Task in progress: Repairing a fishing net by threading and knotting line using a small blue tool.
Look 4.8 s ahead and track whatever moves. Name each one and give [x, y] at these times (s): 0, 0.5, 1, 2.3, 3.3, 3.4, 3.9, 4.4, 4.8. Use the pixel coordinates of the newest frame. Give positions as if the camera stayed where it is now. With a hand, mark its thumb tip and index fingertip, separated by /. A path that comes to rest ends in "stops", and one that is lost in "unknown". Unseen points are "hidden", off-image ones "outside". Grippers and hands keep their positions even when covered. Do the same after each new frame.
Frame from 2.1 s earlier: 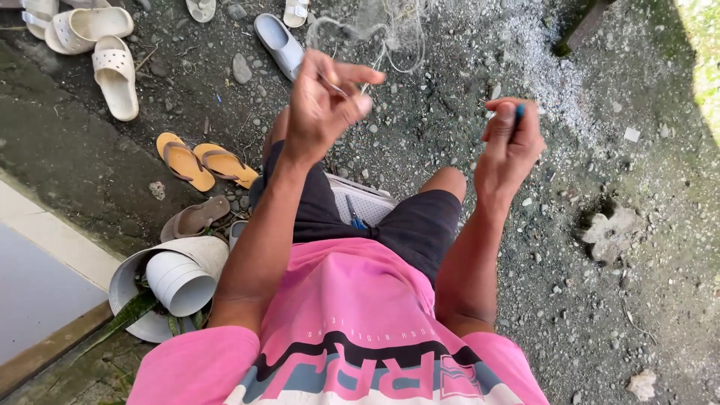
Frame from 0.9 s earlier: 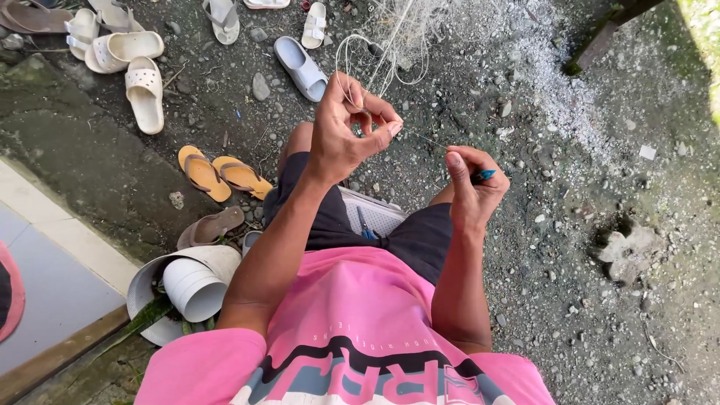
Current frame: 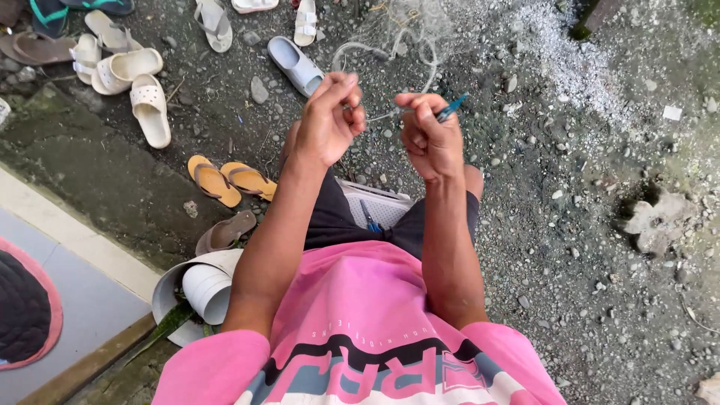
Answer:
blue netting needle: [446, 113] [476, 149] [477, 159] [424, 91] [352, 163] [374, 125] [376, 114] [451, 90] [386, 182]
fishing net with white edge cord: [399, 47] [445, 61] [453, 61] [380, 50] [361, 30] [365, 34] [361, 33] [364, 44] [370, 52]
left hand: [354, 77]/[350, 82] [414, 90]/[421, 93] [442, 114]/[407, 108] [376, 95]/[355, 110] [361, 83]/[334, 95] [361, 82]/[336, 95] [363, 87]/[340, 100] [359, 94]/[337, 109] [365, 101]/[341, 114]
right hand: [421, 105]/[417, 109] [451, 135]/[446, 134] [449, 142]/[447, 140] [403, 98]/[404, 71] [357, 170]/[352, 168] [375, 129]/[391, 101] [380, 101]/[390, 49] [430, 96]/[437, 77] [380, 174]/[372, 161]

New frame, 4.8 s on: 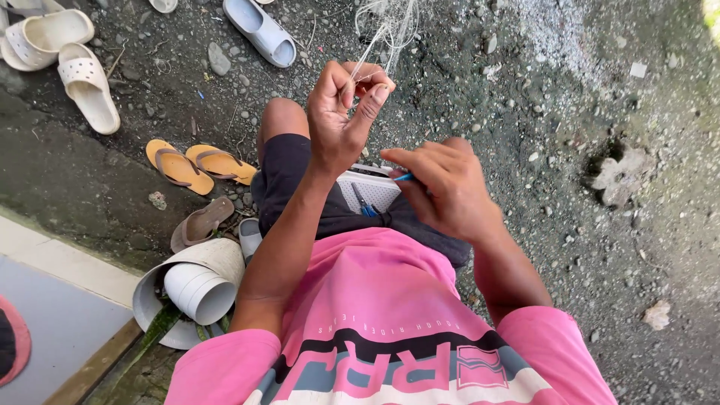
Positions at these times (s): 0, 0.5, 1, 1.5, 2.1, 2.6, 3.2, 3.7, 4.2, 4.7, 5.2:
blue netting needle: [405, 178] [406, 147] [402, 81] [412, 76] [395, 70] [393, 61] [531, 60] [396, 189] [447, 161] [420, 62] [422, 65]
fishing net with white edge cord: [385, 28] [400, 25] [402, 22] [397, 19] [415, 11] outside [425, 20] [411, 38] [431, 29] [396, 18] [383, 25]
left hand: [379, 88]/[350, 103] [383, 88]/[345, 92] [367, 64]/[341, 87] [361, 56]/[341, 79] [371, 56]/[350, 80] [372, 56]/[349, 83] [388, 73]/[371, 99] [370, 80]/[361, 104] [387, 60]/[396, 56] [362, 66]/[377, 51] [365, 78]/[364, 67]
right hand: [398, 170]/[387, 155] [380, 153]/[378, 135] [399, 73]/[408, 78] [400, 68]/[408, 71] [401, 64]/[407, 72] [411, 55]/[396, 44] [524, 63]/[514, 48] [387, 179]/[376, 166] [433, 152]/[426, 148] [421, 60]/[419, 55] [414, 62]/[412, 59]

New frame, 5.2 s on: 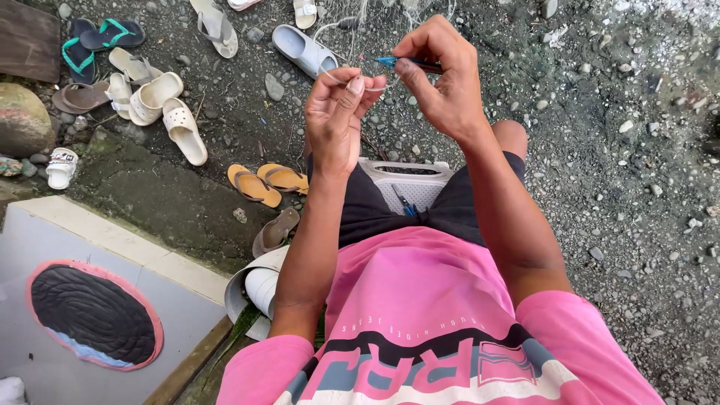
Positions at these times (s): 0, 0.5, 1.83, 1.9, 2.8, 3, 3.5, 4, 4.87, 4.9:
blue netting needle: [409, 63] [387, 78] [374, 96] [373, 89] [430, 84] [427, 102] [443, 123] [459, 137] [367, 91] [366, 90]
fishing net with white edge cord: [366, 34] [362, 39] [374, 25] [373, 27] [369, 38] [361, 43] [364, 51] [373, 54] [349, 38] [348, 38]
left hand: [359, 87]/[356, 76] [357, 99]/[347, 94] [327, 86]/[347, 94] [330, 87]/[345, 99] [340, 85]/[347, 82] [326, 84]/[337, 87] [353, 91]/[334, 95] [379, 124]/[343, 108] [336, 99]/[329, 110] [338, 100]/[330, 110]
right hand: [400, 62]/[398, 59] [387, 78]/[379, 75] [365, 95]/[373, 89] [370, 88]/[372, 87] [416, 91]/[422, 75] [417, 100]/[417, 100] [420, 122]/[417, 119] [436, 158]/[416, 146] [348, 90]/[359, 87] [345, 90]/[356, 84]

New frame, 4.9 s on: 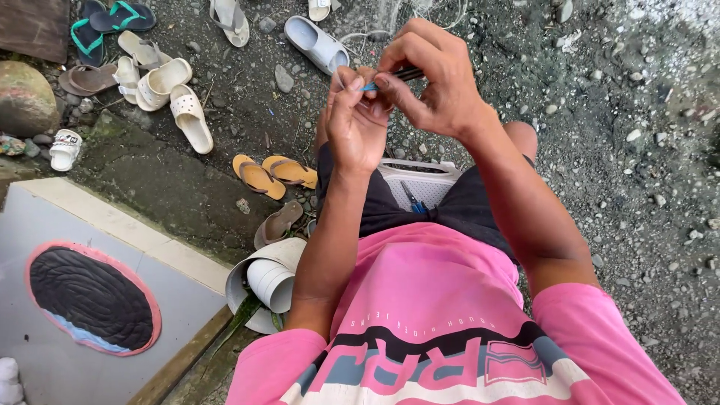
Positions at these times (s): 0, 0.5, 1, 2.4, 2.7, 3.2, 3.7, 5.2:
blue netting needle: [394, 78] [357, 79] [405, 241] [406, 91] [407, 89] [409, 91] [434, 91] [487, 98]
fishing net with white edge cord: [377, 25] [377, 19] [385, 30] [393, 62] [393, 64] [393, 67] [393, 69] [449, 56]
left hand: [362, 88]/[353, 98] [349, 77]/[346, 93] [357, 83]/[352, 97] [390, 104]/[373, 107] [395, 104]/[379, 108] [396, 106]/[380, 109] [392, 106]/[381, 106] [409, 76]/[409, 74]
right hand: [374, 76]/[384, 71] [340, 210]/[339, 199] [384, 202]/[381, 205] [413, 87]/[409, 82] [414, 86]/[410, 81] [415, 88]/[408, 80] [418, 91]/[420, 85] [461, 92]/[463, 100]

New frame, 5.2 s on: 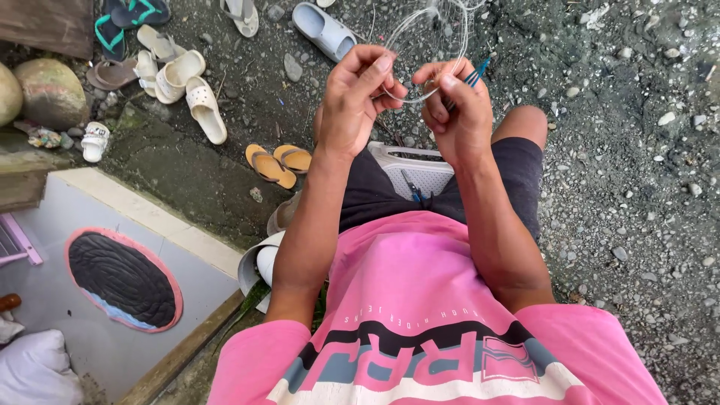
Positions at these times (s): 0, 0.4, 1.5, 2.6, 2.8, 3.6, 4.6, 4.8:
blue netting needle: [469, 82] [490, 54] [443, 45] [402, 70] [399, 69] [403, 5] [541, 45] [484, 12]
fishing net with white edge cord: [428, 39] outside outside [363, 2] [358, 8] [337, 3] outside outside
left hand: [386, 62]/[388, 59] [396, 25]/[402, 20] [349, 46]/[355, 52] [349, 71]/[334, 67] [354, 76]/[334, 70] [323, 77]/[306, 76] outside/[312, 26] outside/[317, 17]
right hand: [441, 77]/[445, 85] [461, 40]/[466, 52] [388, 61]/[390, 60] [369, 70]/[374, 76] [368, 74]/[374, 81] outside [491, 56]/[510, 53] outside

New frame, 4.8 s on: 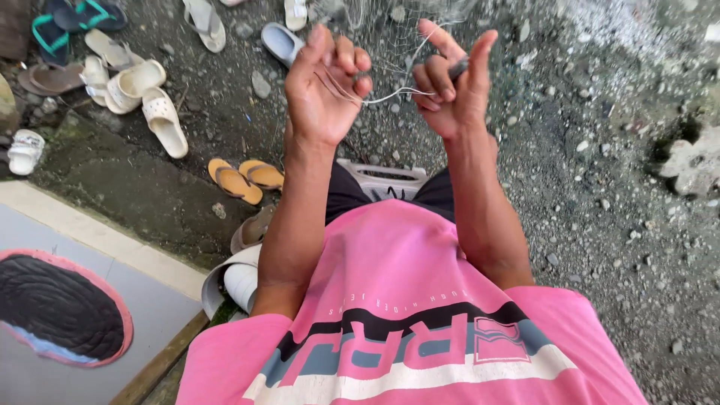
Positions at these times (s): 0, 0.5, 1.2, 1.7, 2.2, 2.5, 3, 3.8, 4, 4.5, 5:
blue netting needle: [459, 69] [649, 74] [559, 135] [546, 150] [583, 139] [504, 109] [454, 185] [397, 166] [387, 173] [393, 161] [395, 135]
fishing net with white edge cord: [388, 39] outside [436, 49] [491, 45] [504, 44] [429, 55] [381, 56] [369, 53] [370, 52] [366, 67] [363, 66]
left hand: [316, 34]/[328, 63] outside [243, 43]/[260, 70] [326, 26]/[359, 38] [407, 62]/[434, 34] [363, 96]/[379, 61] [339, 87]/[346, 47] [327, 80]/[334, 46] [321, 83]/[332, 53] stops
right hand: [492, 36]/[431, 32] [656, 41]/[639, 15] [553, 107]/[535, 97] [534, 119]/[523, 99] [575, 112]/[563, 90] [516, 90]/[489, 72] [453, 188]/[423, 176] [396, 159]/[394, 143] [382, 169]/[380, 150] [385, 157]/[390, 133] [390, 132]/[393, 116]

